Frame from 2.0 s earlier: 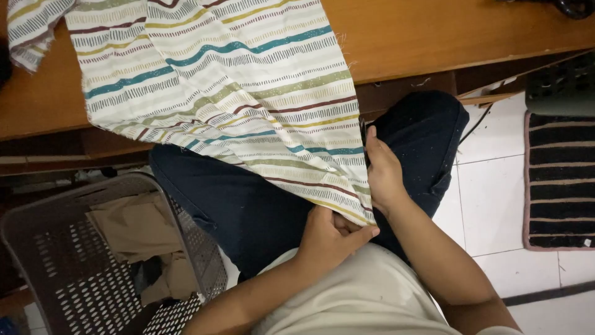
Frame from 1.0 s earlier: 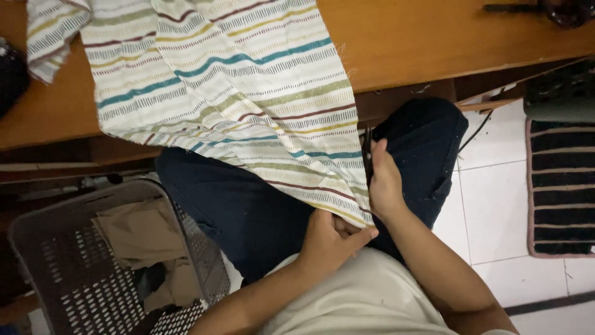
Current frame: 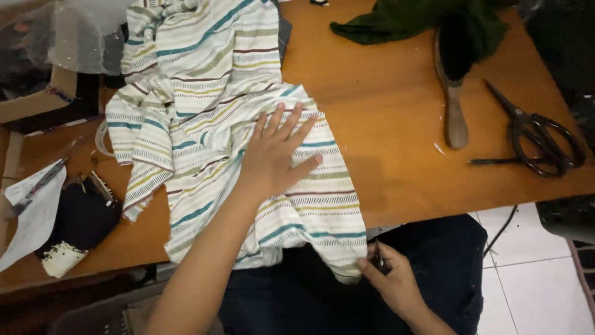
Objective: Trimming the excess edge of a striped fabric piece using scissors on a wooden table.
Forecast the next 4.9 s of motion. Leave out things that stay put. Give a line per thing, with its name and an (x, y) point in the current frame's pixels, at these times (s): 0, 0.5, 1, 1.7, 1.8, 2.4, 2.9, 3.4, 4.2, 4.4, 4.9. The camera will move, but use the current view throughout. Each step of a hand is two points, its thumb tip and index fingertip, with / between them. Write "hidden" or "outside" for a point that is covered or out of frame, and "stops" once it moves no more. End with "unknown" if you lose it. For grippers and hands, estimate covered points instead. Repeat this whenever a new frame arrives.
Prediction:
white striped fabric garment: (232, 144) (228, 146) (243, 150) (250, 160) (251, 162) (254, 182) stops
small black thread snips: (378, 260) (382, 275) (400, 305) (405, 304) (404, 307) (381, 283) (378, 280) (376, 274) stops
left hand: (321, 157)/(316, 117) (317, 137)/(308, 98) (343, 293)/(331, 267) (376, 283)/(373, 258) (388, 280)/(379, 265) (373, 300)/(366, 278) stops
right hand: (359, 260)/(360, 260) (364, 276)/(370, 283) (382, 306)/(386, 312) (395, 311)/(382, 303) (393, 315)/(387, 313) (387, 280)/(364, 272) (383, 273)/(362, 270) (381, 272)/(360, 271) (380, 270)/(355, 263) (381, 270)/(354, 263) (382, 271)/(362, 263)

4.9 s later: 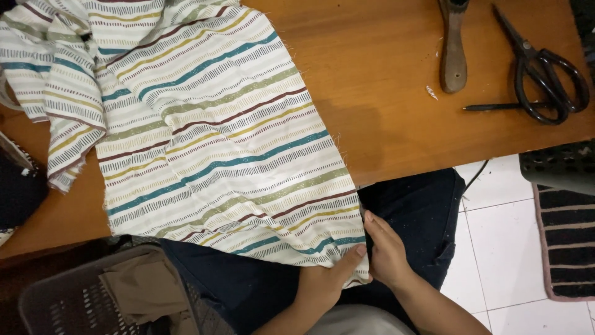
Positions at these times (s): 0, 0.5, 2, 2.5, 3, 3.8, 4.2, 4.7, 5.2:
small black thread snips: (363, 219) (362, 212) (363, 205) (364, 206) (364, 202) (364, 201) (362, 197) (364, 201) (360, 192)
left hand: (361, 248)/(351, 221) (363, 250)/(359, 228) (365, 253)/(354, 223) (367, 259)/(359, 234) (370, 259)/(363, 238) (370, 258)/(359, 229) (372, 262)/(362, 235) (373, 262)/(365, 241) (374, 262)/(363, 241)
right hand: (369, 215)/(347, 211) (367, 210)/(340, 211) (367, 203)/(336, 207) (368, 205)/(344, 213) (367, 198)/(338, 206) (369, 196)/(344, 207) (365, 192)/(335, 204) (366, 193)/(343, 210) (364, 187)/(334, 201)

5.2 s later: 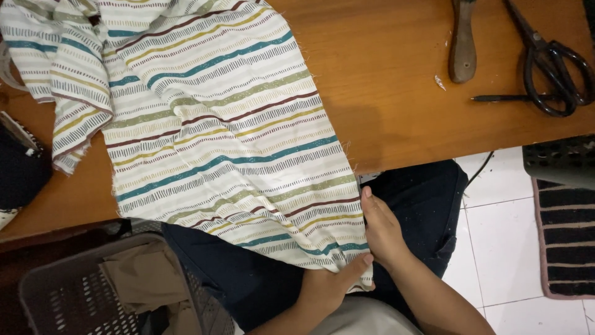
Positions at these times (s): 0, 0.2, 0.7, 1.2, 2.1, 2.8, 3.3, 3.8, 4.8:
small black thread snips: (361, 193) (360, 192) (361, 195) (359, 189) (358, 186) stops
left hand: (368, 259)/(359, 238) (367, 256)/(360, 235) (367, 256)/(363, 242) (368, 256)/(362, 239) (369, 257)/(364, 244) (369, 258)/(367, 252) (369, 257)/(363, 245) (368, 254)/(355, 222) (368, 255)/(358, 230)
right hand: (365, 189)/(335, 198) (365, 188)/(333, 193) (365, 187)/(342, 204) (362, 185)/(332, 193) (363, 182)/(333, 192) (361, 180)/(334, 195) (362, 180)/(346, 199) (360, 179)/(328, 193) (364, 176)/(344, 201)

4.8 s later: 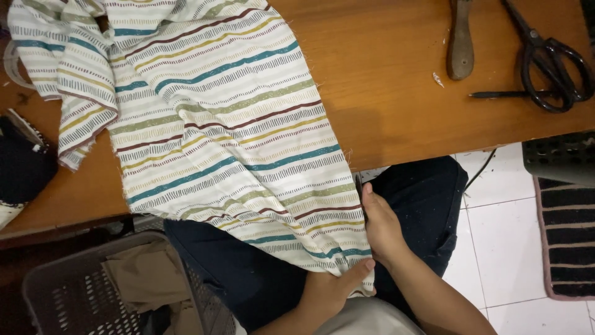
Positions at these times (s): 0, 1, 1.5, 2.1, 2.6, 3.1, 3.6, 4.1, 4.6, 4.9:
right hand: (366, 183)/(346, 206) (364, 189)/(338, 208) (364, 188)/(336, 204) (362, 187)/(329, 197) (361, 183)/(336, 202) (361, 181)/(329, 193) (361, 179)/(329, 190) (362, 180)/(332, 196) (360, 180)/(327, 193) (360, 179)/(325, 186)

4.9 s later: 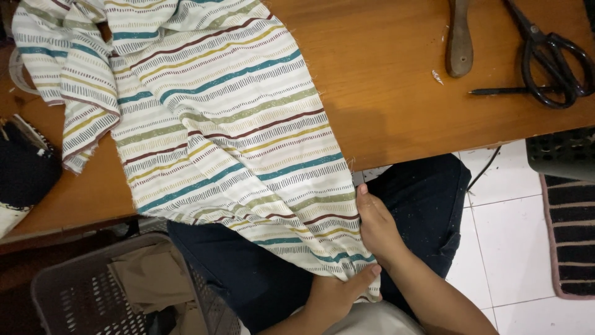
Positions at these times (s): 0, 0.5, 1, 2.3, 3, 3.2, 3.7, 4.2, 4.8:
left hand: (375, 265)/(362, 231) (376, 267)/(361, 230) (377, 267)/(363, 234) (377, 265)/(361, 230) (378, 267)/(370, 245) (378, 266)/(366, 237) (377, 267)/(375, 262) (378, 266)/(367, 236) (378, 267)/(367, 240)
right hand: (362, 187)/(327, 192) (362, 182)/(337, 202) (360, 179)/(330, 198) (357, 179)/(322, 189) (356, 177)/(324, 196) (356, 178)/(323, 196) (357, 177)/(335, 202) (356, 176)/(324, 188) (355, 172)/(325, 195)

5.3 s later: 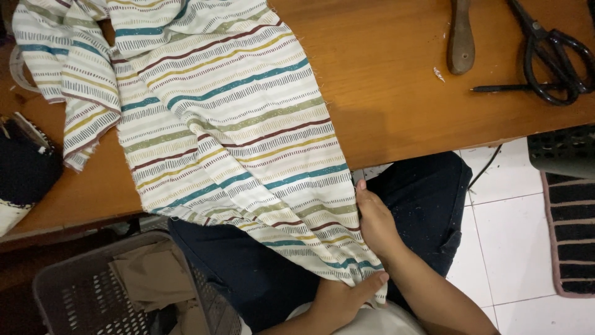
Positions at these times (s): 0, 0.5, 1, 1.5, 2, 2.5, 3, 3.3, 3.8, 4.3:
white striped fabric garment: (222, 142) (222, 142) (223, 142) (224, 143) (237, 158) (270, 178) (271, 159) (265, 166) (260, 164) (259, 167)
small black thread snips: hidden hidden (356, 186) (371, 221) (376, 238) (390, 280) (401, 282) (389, 280) (388, 278) (386, 265)
left hand: (382, 273)/(369, 240) (382, 273)/(372, 245) (383, 274)/(369, 238) (380, 276)/(369, 243) (286, 237)/(290, 208) (356, 257)/(352, 234) (375, 276)/(355, 242) (384, 283)/(357, 242) (384, 284)/(350, 241) (382, 280)/(356, 243)
right hand: (360, 180)/(336, 197) (358, 180)/(334, 209) (362, 178)/(336, 199) (356, 230)/(345, 216) (361, 243)/(354, 239) (374, 278)/(377, 285) (403, 273)/(388, 284) (395, 275)/(372, 275) (391, 270)/(379, 283) (393, 267)/(381, 286)

